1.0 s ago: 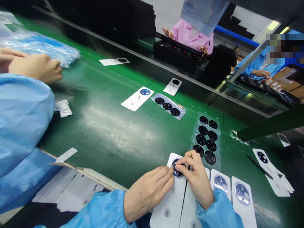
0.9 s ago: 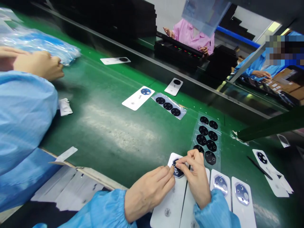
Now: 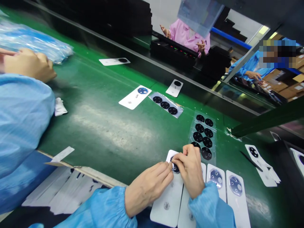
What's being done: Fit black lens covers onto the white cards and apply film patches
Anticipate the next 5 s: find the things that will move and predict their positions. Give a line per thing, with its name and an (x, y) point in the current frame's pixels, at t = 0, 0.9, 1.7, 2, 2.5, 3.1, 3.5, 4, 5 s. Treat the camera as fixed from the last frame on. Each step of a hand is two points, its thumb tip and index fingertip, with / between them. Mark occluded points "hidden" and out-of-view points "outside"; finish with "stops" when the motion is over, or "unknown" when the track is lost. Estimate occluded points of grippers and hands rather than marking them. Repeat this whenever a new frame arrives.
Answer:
left hand: (168, 177)/(170, 176) (169, 176)/(171, 176) (168, 178)/(177, 175) (166, 175)/(178, 175) (168, 176)/(175, 173) (180, 181)/(181, 176) outside/(242, 218) outside/(239, 214) outside/(228, 209)
right hand: (178, 158)/(173, 163) (180, 157)/(175, 164) (240, 151)/(235, 153) (231, 148)/(226, 144) (235, 151)/(237, 136) (243, 179)/(239, 177) (238, 174)/(239, 178) (242, 178)/(244, 183) (222, 171)/(222, 172)

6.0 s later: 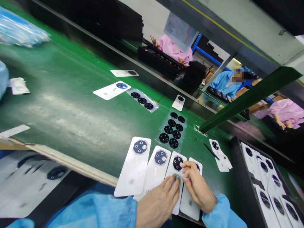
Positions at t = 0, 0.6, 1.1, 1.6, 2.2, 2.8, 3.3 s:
blue film patch: (161, 158) (161, 158) (160, 158) (155, 170) hidden hidden hidden
left hand: (178, 213)/(180, 187) (159, 203)/(161, 181) (156, 200)/(160, 180) (158, 200)/(161, 180) (131, 188)/(141, 168) (129, 186)/(139, 168) (125, 185)/(139, 168)
right hand: (186, 176)/(185, 180) (163, 151)/(164, 152) (164, 151)/(164, 154) (161, 175)/(161, 179) (143, 142)/(144, 144) stops

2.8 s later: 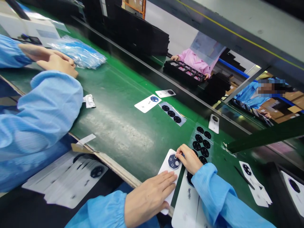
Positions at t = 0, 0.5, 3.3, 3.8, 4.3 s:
white card (phone back panel): hidden hidden (235, 227) (178, 202) (152, 196)
left hand: (171, 204)/(178, 186) (168, 202)/(178, 186) outside (190, 210)/(180, 171) (158, 187)/(151, 158)
right hand: (178, 154)/(178, 157) (177, 154)/(176, 157) outside unknown

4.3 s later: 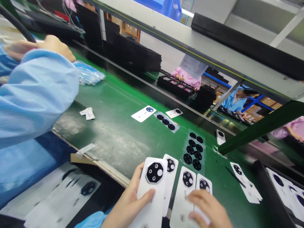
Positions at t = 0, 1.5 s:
white card (phone back panel): (150, 198) (168, 205)
left hand: (156, 182)/(149, 161) (174, 194)/(167, 168)
right hand: (192, 214)/(188, 200) (197, 169)/(198, 161)

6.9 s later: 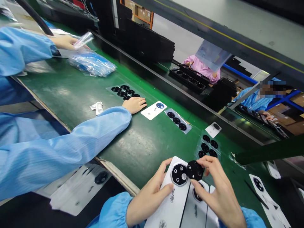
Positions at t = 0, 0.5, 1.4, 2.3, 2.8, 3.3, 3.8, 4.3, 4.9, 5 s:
white card (phone back panel): (171, 199) (173, 202) (172, 201) (171, 202) (170, 205) stops
round black lens cover: (195, 170) (188, 177) (182, 176) (181, 178) (180, 180) stops
left hand: (175, 184)/(175, 161) (177, 185)/(176, 162) (177, 185)/(178, 162) (174, 176)/(176, 165) (176, 174)/(176, 174) (177, 174)/(177, 175) (177, 172)/(177, 174) (178, 174)/(177, 174) (183, 190)/(177, 175) (182, 190)/(176, 175)
right hand: (196, 178)/(197, 165) (191, 184)/(192, 170) (184, 183)/(185, 170) (183, 185)/(183, 173) (181, 188)/(182, 178) (181, 189)/(182, 177) (184, 185)/(185, 171) (191, 181)/(188, 175) stops

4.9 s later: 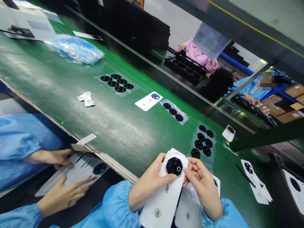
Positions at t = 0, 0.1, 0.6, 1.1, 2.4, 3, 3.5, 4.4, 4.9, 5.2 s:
white card (phone back panel): hidden hidden hidden hidden hidden hidden (208, 107) (218, 116) stops
white card (phone back panel): hidden hidden hidden hidden (169, 195) (169, 195) (169, 195) (180, 189) (180, 195) (182, 200)
round black lens cover: (174, 167) (174, 167) (183, 175) hidden hidden (232, 166) (210, 102) (216, 110) stops
left hand: (179, 176)/(173, 162) (178, 176)/(173, 163) (180, 179)/(175, 169) (190, 167)/(179, 173) (195, 170)/(192, 167) (181, 136)/(178, 145) (168, 172)/(180, 147) (183, 178)/(178, 147) (186, 185)/(189, 162) (186, 190)/(185, 158)
right hand: (186, 167)/(184, 162) (186, 167)/(184, 162) (181, 171)/(181, 163) (187, 169)/(187, 175) (199, 174)/(196, 164) (197, 183)/(194, 185) (205, 107)/(204, 107) (196, 160)/(199, 152) (195, 159)/(200, 151) (196, 159)/(198, 156)

